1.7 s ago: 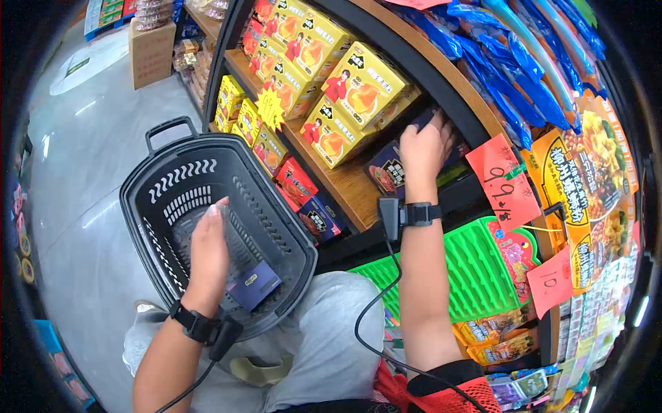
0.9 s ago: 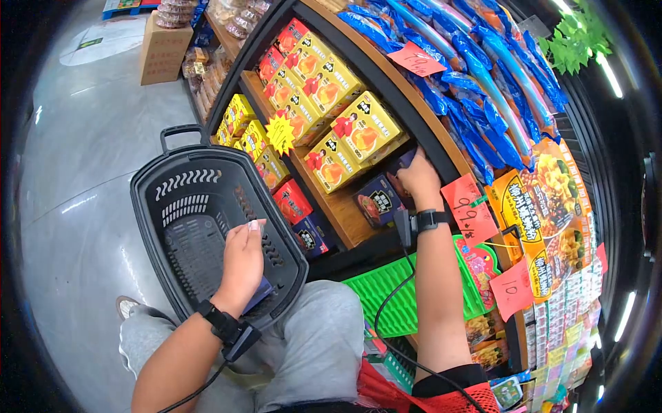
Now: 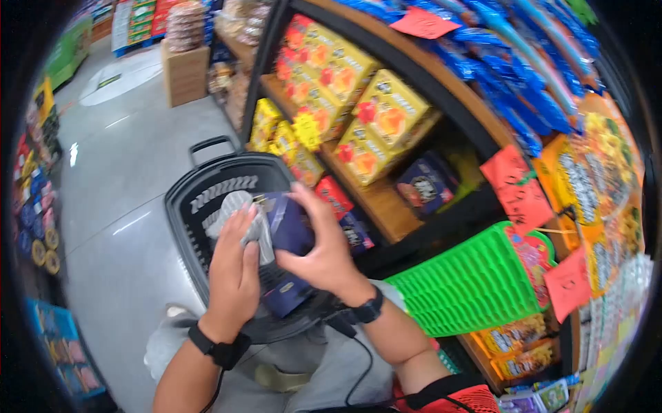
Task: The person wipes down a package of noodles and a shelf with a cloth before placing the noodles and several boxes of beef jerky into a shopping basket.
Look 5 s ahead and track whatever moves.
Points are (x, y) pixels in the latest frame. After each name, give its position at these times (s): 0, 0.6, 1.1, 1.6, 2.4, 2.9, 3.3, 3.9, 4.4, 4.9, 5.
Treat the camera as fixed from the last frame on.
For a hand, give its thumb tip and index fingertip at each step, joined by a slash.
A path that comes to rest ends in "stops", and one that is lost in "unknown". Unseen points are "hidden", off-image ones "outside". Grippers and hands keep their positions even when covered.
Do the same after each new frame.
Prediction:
gray striped cloth: (240, 219) (238, 239) hidden hidden (261, 253) (192, 211) (206, 222) (186, 210) (221, 215) (201, 215) (194, 219)
dark blue snack box: (287, 224) (285, 207) (287, 241) (301, 239) (281, 208) (274, 240) (248, 267) (256, 280) stops
dark blue snack box: (424, 186) (424, 186) (424, 186) (424, 186) (424, 186) (424, 186) (424, 186) (424, 186) (424, 180) (415, 183) (404, 194)
left hand: (251, 246)/(254, 210) (227, 224)/(252, 215) (226, 213)/(244, 210) (254, 236)/(283, 228) (250, 244)/(270, 239) (165, 209)/(188, 199) (170, 204)/(192, 198) (161, 210)/(179, 204) (194, 208)/(215, 202) (174, 210)/(196, 203) (172, 210)/(192, 205)
right hand: (279, 251)/(297, 184) (298, 226)/(326, 187) (310, 251)/(318, 197) (357, 209)/(328, 190) (292, 252)/(313, 202) (281, 253)/(267, 211) (261, 267)/(243, 255) (253, 276)/(246, 274) (409, 179)/(425, 167) (415, 182)/(427, 163) (399, 195)/(413, 166)

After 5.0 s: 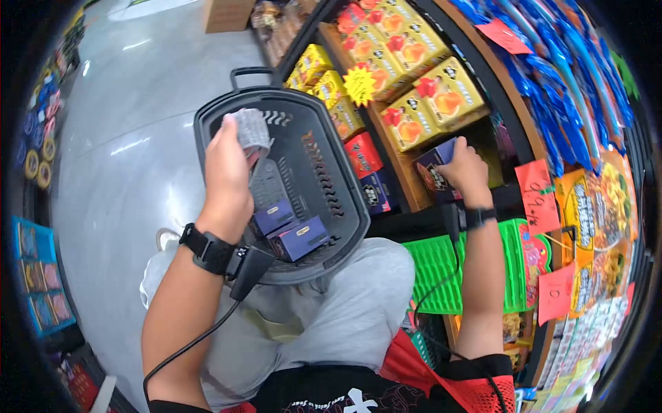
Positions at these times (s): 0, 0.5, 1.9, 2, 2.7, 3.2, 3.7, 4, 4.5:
gray striped cloth: (251, 131) (266, 103) (283, 120) (287, 129) (313, 179) (225, 112) (229, 125) (229, 122) (273, 134)
dark blue snack box: (440, 170) (354, 134) (341, 148) (338, 141) (341, 120) (278, 184) (275, 210) (301, 208) (301, 208)
dark blue snack box: hidden (456, 163) (456, 163) (456, 163) (456, 163) (456, 163) (456, 163) (456, 163) (470, 164)
left hand: (231, 115)/(252, 116) (291, 124)/(299, 100) (268, 109)/(296, 106) (279, 123)/(315, 124) (276, 154)/(302, 153) (199, 106)/(223, 102) (199, 110)/(223, 108) (198, 113)/(219, 108) (244, 116)/(264, 118)
right hand: (440, 169)/(458, 148) (362, 161)/(406, 142) (387, 144)/(375, 138) (389, 142)/(370, 131) (357, 145)/(372, 135) (294, 186)/(278, 163) (290, 217)/(269, 200) (288, 197)/(283, 179) (465, 132)/(467, 131)

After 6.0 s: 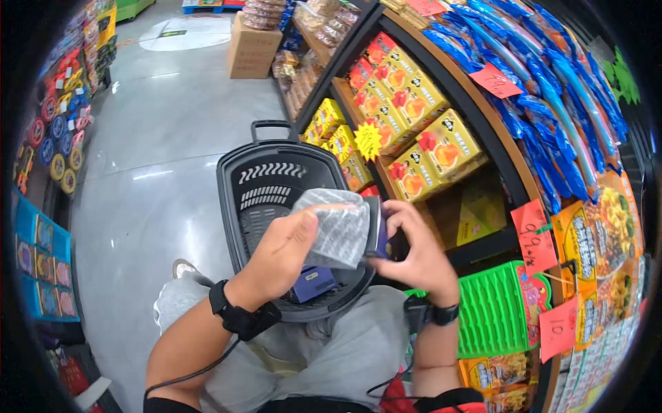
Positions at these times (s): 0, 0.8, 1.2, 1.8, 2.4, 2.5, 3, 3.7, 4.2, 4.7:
gray striped cloth: (333, 225) (322, 227) (321, 214) (331, 238) (294, 220) (320, 216) (297, 215) (280, 212) (289, 225) (258, 200)
dark blue snack box: (370, 229) (343, 238) (338, 242) (366, 209) (344, 219) (342, 233) (372, 204) (353, 210) (366, 197) (323, 273)
left hand: (316, 212)/(343, 209) (324, 207)/(316, 184) (314, 194)/(314, 182) (321, 233)/(322, 222) (306, 226)/(299, 201) (331, 240)/(334, 212) (306, 220)/(306, 200) (263, 196)/(282, 193) (268, 208)/(284, 203) (233, 184)/(251, 176)
right hand: (376, 262)/(393, 235) (356, 264)/(382, 247) (363, 242)/(381, 237) (396, 220)/(393, 215) (369, 227)/(391, 206) (358, 231)/(382, 208) (410, 214)/(391, 201) (396, 220)/(379, 206) (384, 224)/(406, 204) (348, 278)/(326, 250)

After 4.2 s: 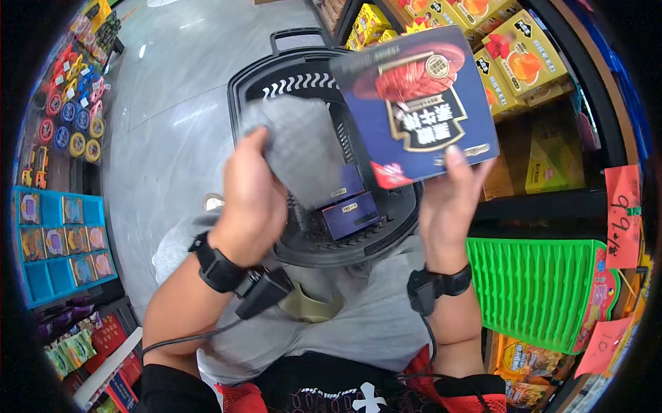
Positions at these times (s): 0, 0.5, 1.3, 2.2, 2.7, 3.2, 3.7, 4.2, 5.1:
gray striped cloth: (298, 147) (252, 116) (333, 137) (503, 168) (519, 166) (505, 164) (474, 159) (378, 152) (344, 118)
dark blue snack box: (416, 106) (354, 212) (369, 215) (369, 215) (369, 215) (369, 215) (369, 215) (369, 215) (429, 164)
left hand: (264, 126)/(291, 116) (212, 102)/(241, 87) (343, 171)/(345, 158) (365, 241)/(379, 215) (361, 270)/(380, 232) (350, 260)/(363, 222) (340, 267)/(347, 229) (366, 227)/(358, 137) (326, 133)/(324, 95)
right hand: (443, 149)/(476, 122) (386, 223)/(354, 182) (345, 213)/(362, 147) (459, 141)/(485, 138) (489, 133)/(490, 130) (514, 120)/(520, 121) (502, 152)/(504, 157) (402, 167)/(388, 136) (459, 186)/(465, 112)

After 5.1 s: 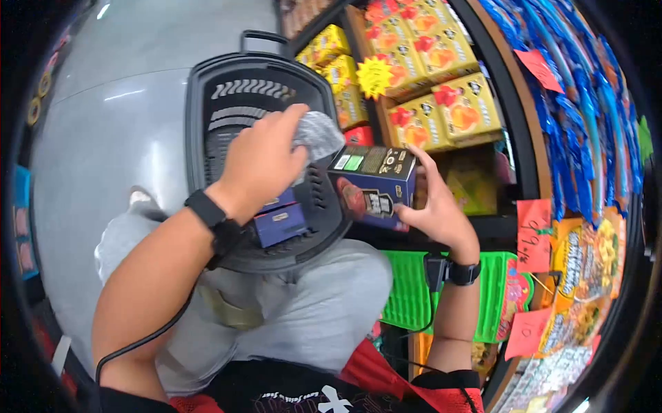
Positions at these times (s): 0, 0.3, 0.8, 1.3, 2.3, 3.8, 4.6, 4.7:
gray striped cloth: (316, 136) (325, 160) (332, 175) (309, 141) (263, 101) (274, 110) stops
dark blue snack box: (277, 199) hidden hidden hidden (301, 158) (434, 184) stops
dark blue snack box: (374, 186) (435, 189) (442, 192) (440, 184) (450, 186) hidden hidden hidden
left hand: (297, 147)/(302, 112) (302, 170)/(312, 134) (305, 183)/(323, 145) (282, 152)/(289, 113) (245, 112)/(246, 77) (256, 121)/(254, 86) (259, 126)/(258, 89) (255, 125)/(253, 90)
right hand: (399, 206)/(412, 150) (450, 201)/(457, 154) (449, 190)/(462, 162) (431, 162)/(450, 171) (303, 171)/(329, 132) (434, 179)/(466, 160) (441, 187)/(461, 188) (437, 167)/(457, 174)

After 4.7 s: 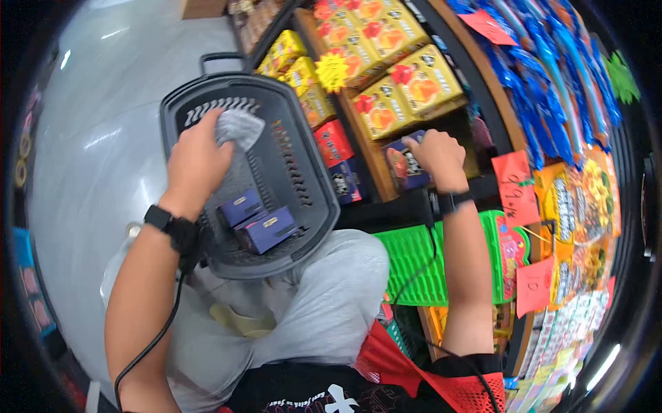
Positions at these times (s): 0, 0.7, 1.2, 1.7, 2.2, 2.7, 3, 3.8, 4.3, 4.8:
dark blue snack box: (268, 230) (252, 228) (436, 124) (454, 138) (450, 143) (448, 145) (443, 145) (451, 148) (455, 145) (453, 142)
right hand: (405, 143)/(427, 146) (275, 235)/(260, 207) (446, 152)/(467, 108) (457, 155)/(487, 116) (448, 141)/(483, 119) (469, 151)/(472, 128) (455, 148)/(444, 110) (449, 143)/(460, 106) (448, 131)/(451, 142) (451, 121)/(464, 129)

